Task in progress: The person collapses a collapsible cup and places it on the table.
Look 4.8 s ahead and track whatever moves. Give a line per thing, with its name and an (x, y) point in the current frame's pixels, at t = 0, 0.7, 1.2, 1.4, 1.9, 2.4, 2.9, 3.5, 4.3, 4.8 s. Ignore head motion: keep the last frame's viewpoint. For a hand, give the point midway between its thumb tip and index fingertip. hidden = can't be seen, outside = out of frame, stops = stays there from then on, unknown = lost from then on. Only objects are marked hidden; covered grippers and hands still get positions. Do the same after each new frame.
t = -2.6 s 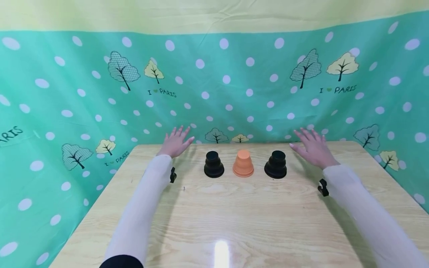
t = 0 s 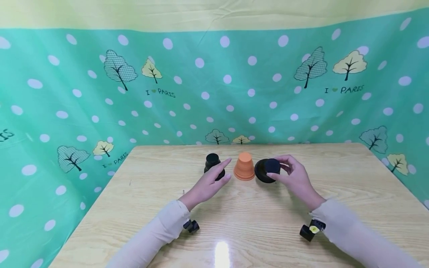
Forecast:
black collapsible cup: (267, 170) (256, 172) (249, 173) (248, 174) (246, 175) (244, 176) (242, 173) (245, 175) stops
left hand: (228, 167) (232, 163) (238, 162) (239, 162) (241, 164) (240, 165) (236, 162) (238, 162) stops
right hand: (270, 166) (259, 173) (252, 177) (250, 179) (247, 181) (245, 182) (248, 175) (248, 161) (244, 164) (244, 165)

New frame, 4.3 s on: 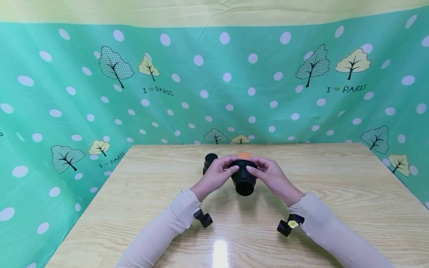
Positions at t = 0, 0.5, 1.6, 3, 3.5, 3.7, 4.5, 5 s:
black collapsible cup: (244, 177) (245, 178) (246, 173) (248, 166) (244, 173) (244, 177) (244, 176) (245, 171)
right hand: (245, 165) (245, 166) (249, 162) (252, 158) (249, 161) (247, 165) (246, 168) (249, 164)

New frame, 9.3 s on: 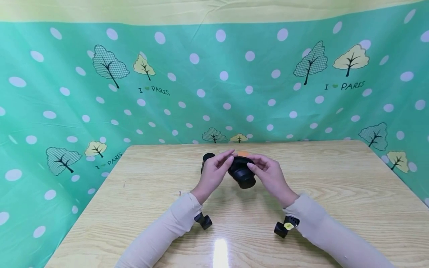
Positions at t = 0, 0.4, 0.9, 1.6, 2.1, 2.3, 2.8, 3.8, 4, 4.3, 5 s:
left hand: (232, 154) (233, 155) (235, 157) (235, 158) (234, 159) (235, 162) (234, 162) (237, 170) (238, 167) (237, 161) (237, 159)
right hand: (245, 161) (249, 158) (249, 159) (248, 159) (246, 159) (245, 161) (245, 164) (242, 169) (242, 167) (244, 164) (250, 158)

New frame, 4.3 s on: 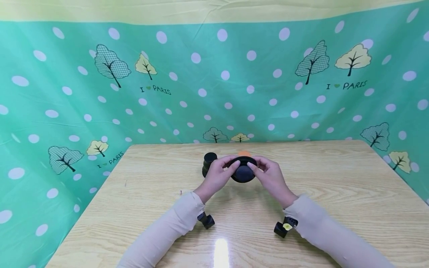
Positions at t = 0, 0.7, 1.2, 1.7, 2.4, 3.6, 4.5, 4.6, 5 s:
left hand: (239, 161) (239, 159) (236, 157) (238, 163) (237, 158) (236, 156) (239, 161) (239, 161) (233, 152)

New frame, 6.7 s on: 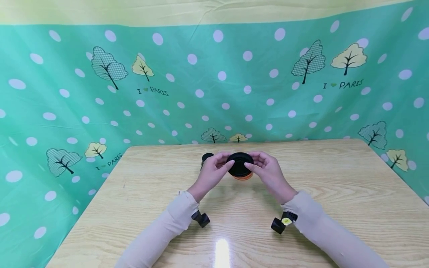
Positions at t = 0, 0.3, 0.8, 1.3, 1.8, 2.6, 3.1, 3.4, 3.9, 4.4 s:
black collapsible cup: (240, 165) (236, 170) (237, 171) (237, 171) (237, 171) (241, 166) (242, 167) (242, 168) (245, 170) (250, 172)
left hand: (232, 159) (231, 164) (233, 166) (233, 169) (235, 171) (232, 163) (235, 165) (235, 167) (237, 170) (241, 171)
right hand: (244, 160) (239, 167) (238, 169) (240, 163) (238, 165) (241, 162) (241, 165) (241, 165) (244, 168) (250, 170)

